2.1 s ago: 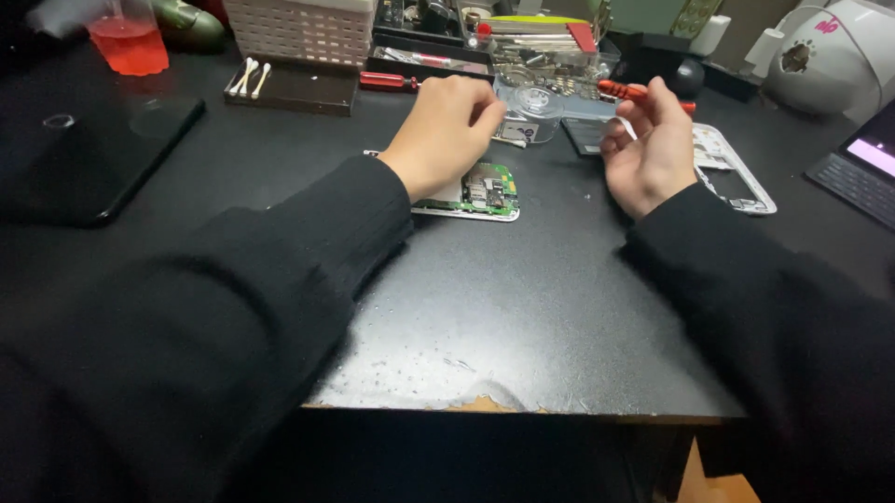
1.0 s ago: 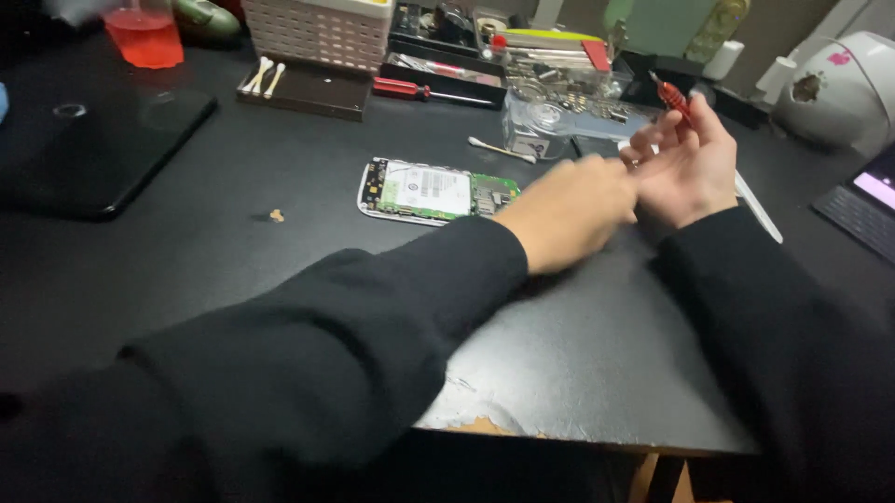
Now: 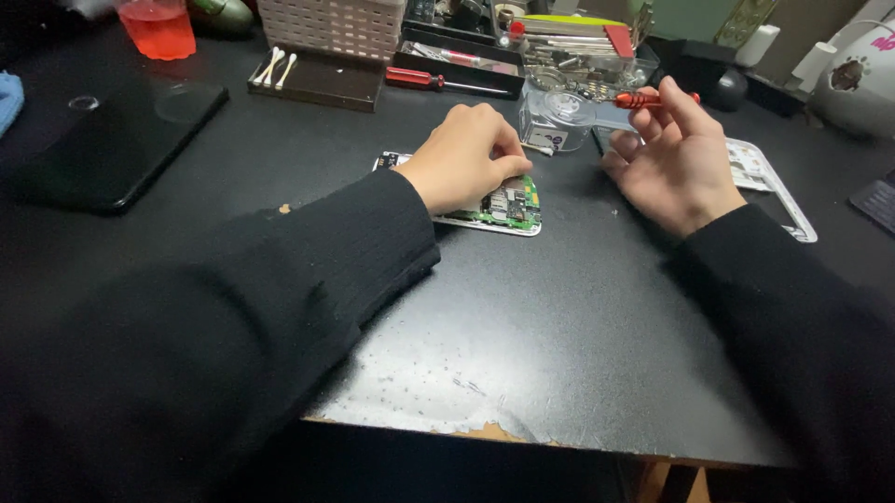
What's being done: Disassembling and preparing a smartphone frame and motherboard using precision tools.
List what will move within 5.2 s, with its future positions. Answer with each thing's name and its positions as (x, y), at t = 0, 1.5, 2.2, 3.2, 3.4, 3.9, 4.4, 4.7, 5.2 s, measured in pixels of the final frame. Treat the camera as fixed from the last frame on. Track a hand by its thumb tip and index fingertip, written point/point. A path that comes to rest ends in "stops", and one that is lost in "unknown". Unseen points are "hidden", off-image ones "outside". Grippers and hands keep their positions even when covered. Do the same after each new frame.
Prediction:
red metal precision screwdriver: (647, 101) (609, 122) (606, 123) (612, 110) (625, 106) (636, 102) stops
left hand: (529, 162)/(519, 177) (535, 112)/(528, 170) (533, 99)/(518, 157) (529, 175)/(523, 184) (536, 176)/(525, 183) (528, 158)/(510, 182) (521, 168)/(513, 181) (518, 176)/(515, 189) (535, 152)/(517, 184)
right hand: (663, 76)/(647, 99) (610, 101)/(589, 127) (605, 106)/(583, 128) (618, 83)/(593, 118) (632, 78)/(606, 108) (641, 76)/(619, 104) stops

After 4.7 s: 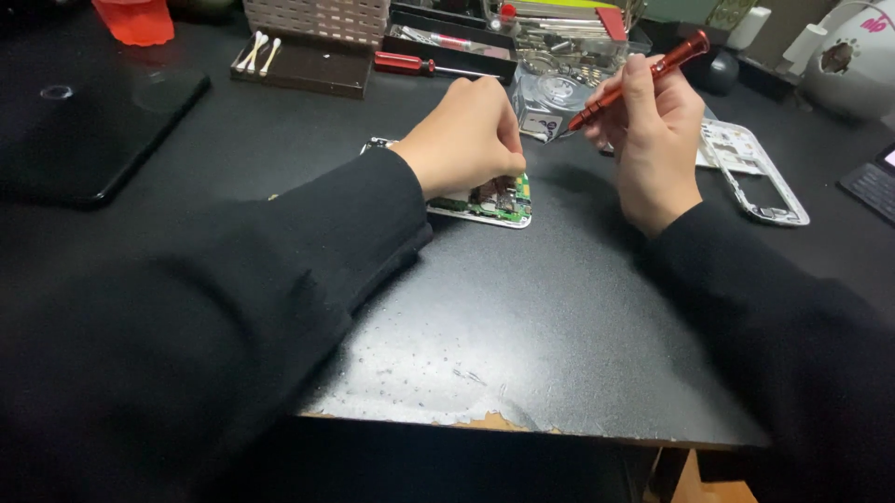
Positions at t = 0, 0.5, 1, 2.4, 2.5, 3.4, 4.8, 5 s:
red metal precision screwdriver: (633, 84) (634, 86) (602, 99) (595, 100) (595, 99) (587, 102) (589, 95) (580, 91)
left hand: (514, 163)/(511, 177) (531, 138)/(513, 171) (522, 120)/(516, 160) (518, 164)/(521, 173) (513, 166)/(520, 172) (513, 165)/(509, 182) (509, 139)/(504, 176) (509, 137)/(509, 176)
right hand: (634, 60)/(616, 89) (635, 60)/(616, 89) (599, 80)/(580, 109) (586, 84)/(573, 109) (586, 82)/(574, 110) (582, 87)/(570, 108) (578, 84)/(567, 105) (564, 80)/(556, 105)

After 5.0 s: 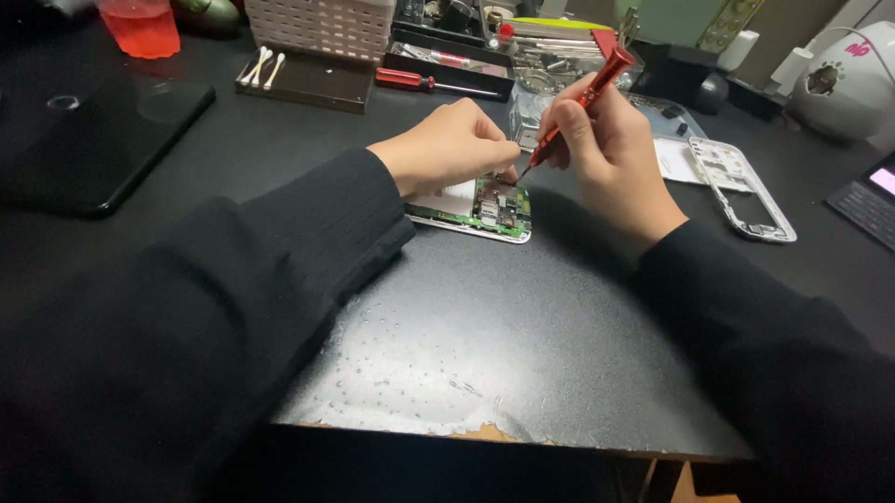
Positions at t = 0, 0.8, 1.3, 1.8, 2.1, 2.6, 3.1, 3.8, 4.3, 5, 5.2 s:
red metal precision screwdriver: (576, 110) (567, 105) (569, 90) (566, 88) (554, 94) (562, 100) (566, 104) (557, 99) stops
left hand: (507, 153)/(507, 190) (507, 174)/(509, 189) (510, 171)/(514, 181) (509, 170)/(511, 186) (504, 152)/(506, 177) (507, 162)/(511, 171) stops
right hand: (561, 100)/(553, 124) (556, 93)/(550, 115) (576, 76)/(599, 27) (565, 92)/(597, 33) (546, 83)/(583, 35) (566, 100)/(593, 41) (553, 101)/(608, 49) (554, 103)/(589, 38) (542, 110)/(600, 53) (565, 95)/(602, 52) (537, 91)/(599, 52)

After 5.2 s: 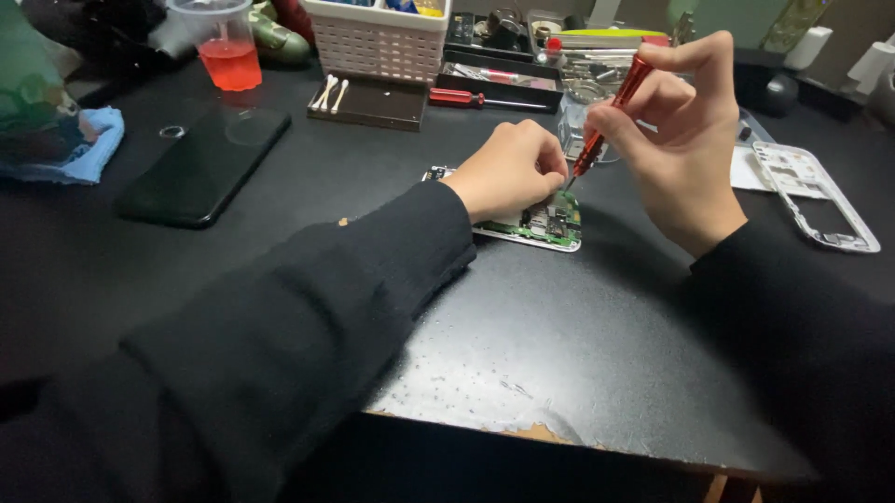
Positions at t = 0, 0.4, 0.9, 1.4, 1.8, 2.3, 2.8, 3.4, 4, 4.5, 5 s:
red metal precision screwdriver: (608, 119) (603, 115) (598, 110) (608, 111) (604, 121) (607, 115) (596, 116) (593, 116) (593, 116) (598, 115) (585, 117)
right hand: (588, 107)/(652, 68) (596, 110)/(645, 63) (594, 107)/(628, 60) (605, 103)/(644, 60) (595, 108)/(645, 50) (587, 107)/(649, 62) (594, 125)/(614, 51) (565, 127)/(614, 58) (575, 118)/(614, 58) (603, 113)/(632, 63) (572, 112)/(610, 58)

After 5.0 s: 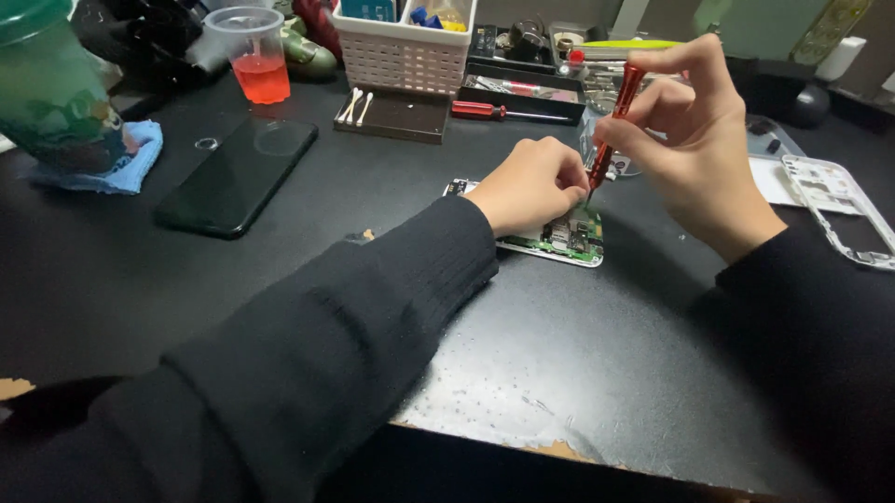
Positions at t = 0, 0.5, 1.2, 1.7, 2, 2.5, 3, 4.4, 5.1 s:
red metal precision screwdriver: (613, 131) (623, 132) (858, 51) (674, 120) (646, 108) (657, 99) (656, 178) (650, 194) (645, 191)
opened smartphone with green motherboard: (530, 235) (530, 235) (530, 235) (530, 235) (530, 235) (527, 224) (531, 211) (531, 213) (526, 206)
left hand: (581, 189)/(584, 200) (580, 189)/(586, 200) (580, 187)/(581, 206) (591, 180)/(594, 184) (581, 142)/(588, 148) (563, 265)/(560, 199) (574, 251)/(574, 220) (566, 244)/(580, 234) (515, 234)/(530, 207)
right hand: (599, 126)/(639, 73) (608, 122)/(661, 76) (844, 53)/(864, 31) (637, 132)/(654, 143) (621, 140)/(652, 135) (633, 108)/(657, 133) (620, 190)/(619, 200) (620, 226)/(609, 222) (618, 223)/(606, 217)

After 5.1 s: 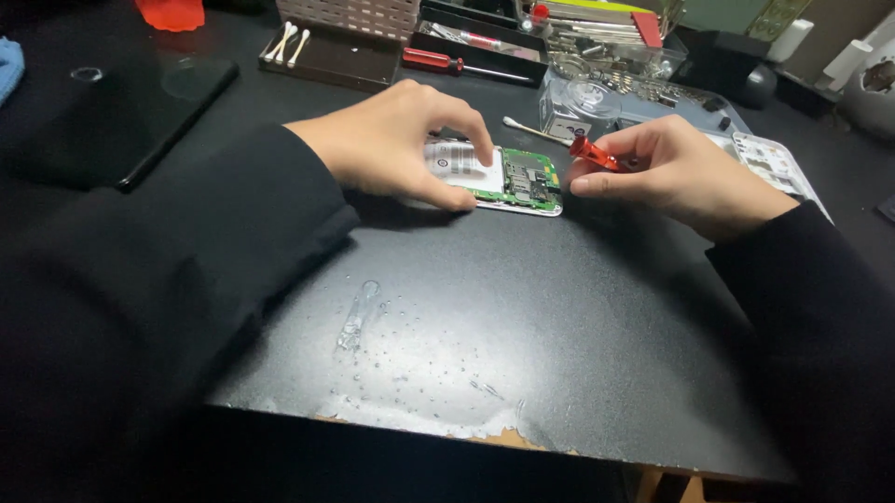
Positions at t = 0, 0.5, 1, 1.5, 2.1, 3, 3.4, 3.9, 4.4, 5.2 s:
red metal precision screwdriver: (606, 159) (604, 155) (600, 159) (588, 161) (541, 174) (526, 163) (533, 149) (531, 151) (532, 150) (529, 182)
opened smartphone with green motherboard: (480, 172) (490, 173) (496, 176) (500, 177) (498, 176) (495, 172) stops
left hand: (466, 202)/(485, 172) (481, 213)/(466, 204) (472, 169)/(487, 166) (470, 189)/(485, 170) (473, 200)/(489, 162) (469, 193)/(489, 159) (474, 202)/(491, 153) (473, 201)/(490, 152) (473, 201)/(490, 152) (467, 195)/(485, 151)
right hand: (576, 193)/(563, 186) (569, 187)/(561, 180) (568, 187)/(564, 182) (548, 188)/(541, 179) (497, 197)/(501, 191) (485, 190)/(484, 185) (496, 192)/(506, 181) (489, 193)/(502, 184) (487, 191)/(501, 183) (486, 195)/(493, 186)

